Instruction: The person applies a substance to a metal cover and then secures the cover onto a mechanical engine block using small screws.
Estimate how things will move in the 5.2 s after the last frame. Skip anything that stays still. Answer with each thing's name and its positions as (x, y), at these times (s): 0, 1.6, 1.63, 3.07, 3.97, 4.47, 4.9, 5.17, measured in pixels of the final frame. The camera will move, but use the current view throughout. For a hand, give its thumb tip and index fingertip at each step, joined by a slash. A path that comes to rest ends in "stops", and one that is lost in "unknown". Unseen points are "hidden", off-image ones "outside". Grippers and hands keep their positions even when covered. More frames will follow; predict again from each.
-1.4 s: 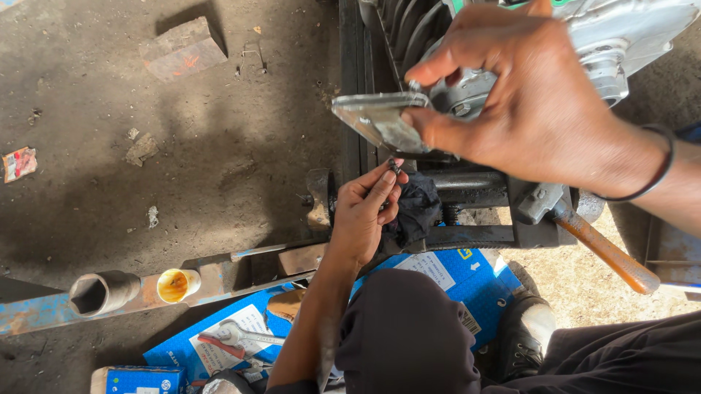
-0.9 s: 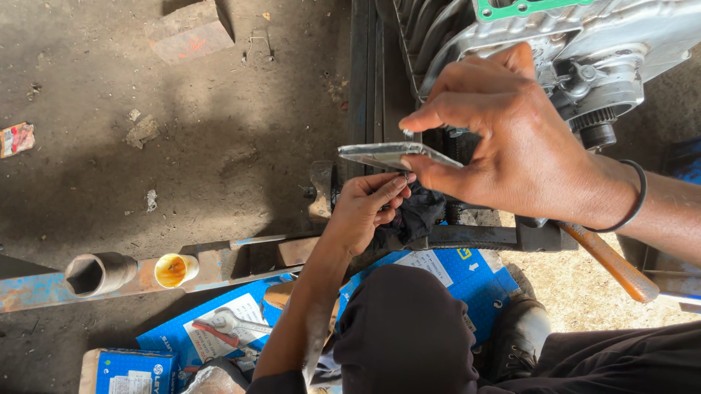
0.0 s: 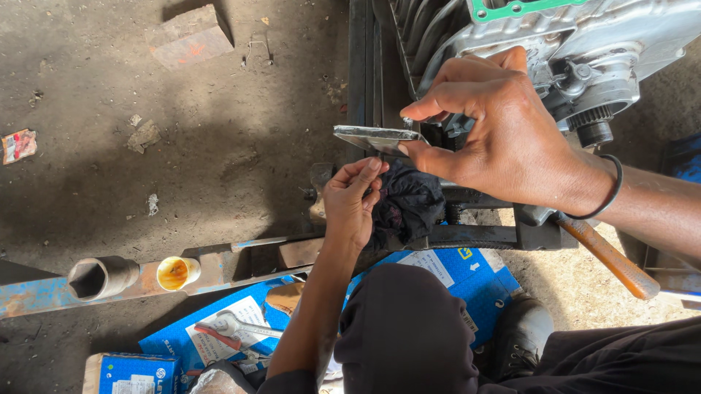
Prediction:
rectangular metal cover plate: (380, 139) (380, 124) (381, 121) outside outside stops
small metal screw: (407, 120) (409, 98) (409, 95) hidden hidden hidden hidden hidden
left hand: (374, 163)/(374, 162) (384, 156)/(384, 148) (384, 156)/(384, 147) outside outside outside outside outside
right hand: (414, 153)/(413, 122) (408, 127)/(418, 102) (409, 123)/(419, 101) unknown

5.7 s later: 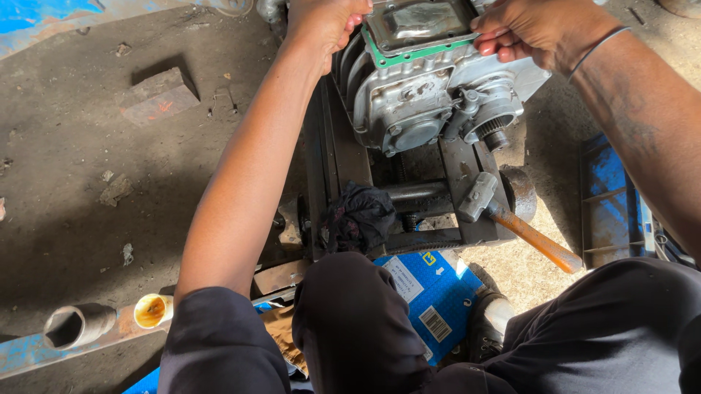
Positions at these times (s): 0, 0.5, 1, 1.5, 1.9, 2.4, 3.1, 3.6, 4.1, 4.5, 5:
rectangular metal cover plate: (421, 20) (429, 28) (432, 62) (438, 67) (431, 65) (384, 56) (365, 38) (355, 43) stops
left hand: (369, 3)/(358, 10) (375, 8)/(373, 18) (407, 39)/(399, 44) (409, 46)/(402, 54) (406, 39)/(397, 48) (368, 31)/(361, 28) (324, 26)/(321, 27) (325, 23)/(322, 25) (324, 25)/(322, 24) (329, 30)/(327, 30) (328, 32)/(321, 45)
right hand: (475, 24)/(478, 34) (493, 28)/(492, 38) (503, 66)/(510, 76) (517, 72)/(519, 72) (504, 67)/(510, 75) (458, 52)/(469, 48) (432, 41)/(426, 30) (412, 35)/(450, 34) (410, 44)/(437, 30) (379, 30)/(390, 10) (344, 40)/(338, 30)

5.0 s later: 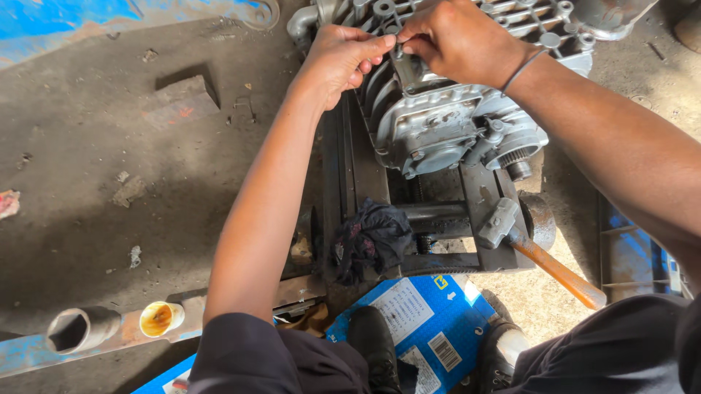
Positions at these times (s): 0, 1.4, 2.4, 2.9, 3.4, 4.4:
handful of small metal screws: hidden hidden hidden hidden (343, 35) (397, 39)
left hand: (391, 42)/(381, 54) (405, 43)/(401, 55) (431, 34)/(425, 44) unknown
right hand: (408, 51)/(404, 40) (405, 73)/(444, 67) (417, 84)/(425, 67) (406, 67)/(430, 57) (397, 54)/(423, 50) (410, 10)/outside

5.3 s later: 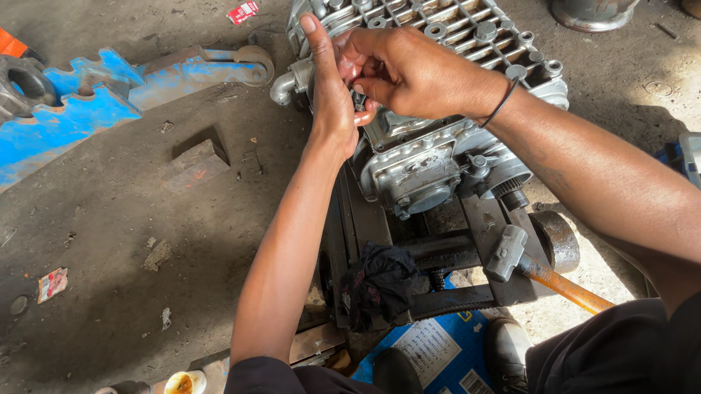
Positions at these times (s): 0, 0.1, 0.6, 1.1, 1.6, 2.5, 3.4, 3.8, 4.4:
handful of small metal screws: (357, 101) (357, 98) (368, 88) (367, 88) (331, 75) (314, 81) stops
small metal screw: (353, 88) (352, 84) (374, 26) (380, 34) (411, 62) (420, 75) (425, 70) hidden hidden
left hand: (301, 31)/(368, 39) (303, 28)/(379, 54) (373, 40)/(380, 58) (377, 42)/(386, 50) (337, 28)/(345, 51) (317, 33)/(330, 57) (310, 27)/(326, 52) stops
right hand: (360, 86)/(348, 71) (359, 79)/(344, 63) (378, 26)/(380, 13) (389, 41)/(378, 28) (411, 69)/(405, 56) (430, 72)/(419, 65) (422, 67)/(433, 55) (415, 71)/(448, 62) (422, 66)/(440, 59)

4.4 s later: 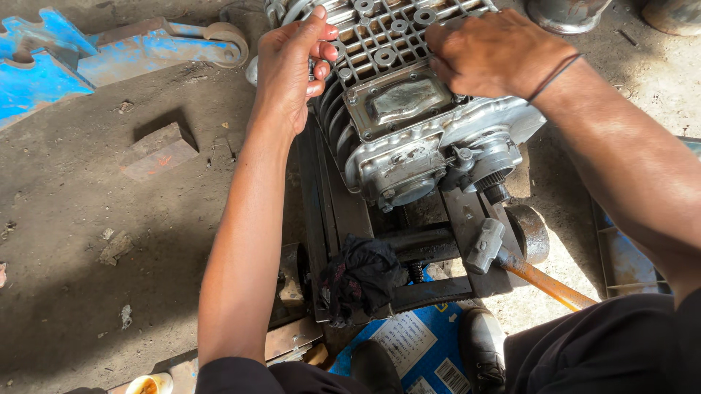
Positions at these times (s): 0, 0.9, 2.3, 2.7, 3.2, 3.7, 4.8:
handful of small metal screws: (312, 70) (317, 70) (344, 73) (325, 71) (321, 71) (318, 72) (315, 67)
small metal screw: hidden hidden (401, 36) (418, 81) (413, 85) (406, 85) (408, 81)
left hand: (320, 12)/(333, 39) (323, 8)/(340, 38) outside/(365, 27) outside/(340, 25) (299, 3)/(336, 26) (297, 4)/(334, 27) (302, 7)/(330, 24)
right hand: (432, 62)/(449, 56) (427, 73)/(445, 51) (412, 43)/(405, 31) (429, 80)/(418, 72) (413, 85)/(420, 73) (397, 80)/(430, 80) (411, 81)/(413, 73)

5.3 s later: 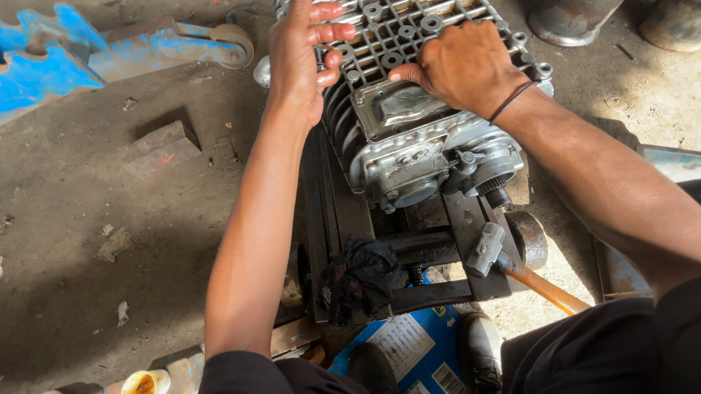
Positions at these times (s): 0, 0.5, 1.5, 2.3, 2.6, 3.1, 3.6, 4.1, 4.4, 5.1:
handful of small metal screws: (320, 57) (316, 52) (318, 49) (347, 76) (349, 71) (309, 58) stops
small metal screw: hidden hidden hidden (347, 67) (359, 43) (369, 128) (365, 134) (363, 128) hidden hidden
left hand: outside/(338, 12) outside/(333, 5) outside/(340, 5) outside/(368, 18) outside/(363, 33) outside/(323, 11) (293, 6)/(320, 17) (292, 8)/(325, 28) (292, 9)/(325, 28) (292, 7)/(320, 19)
right hand: (402, 76)/(452, 79) (409, 68)/(459, 67) (405, 66)/(455, 76) (352, 76)/(349, 60) (360, 50)/(355, 35) (372, 128)/(368, 118) (378, 136)/(358, 130) (360, 138)/(376, 121) (351, 139)/(391, 127) (357, 144)/(385, 117)

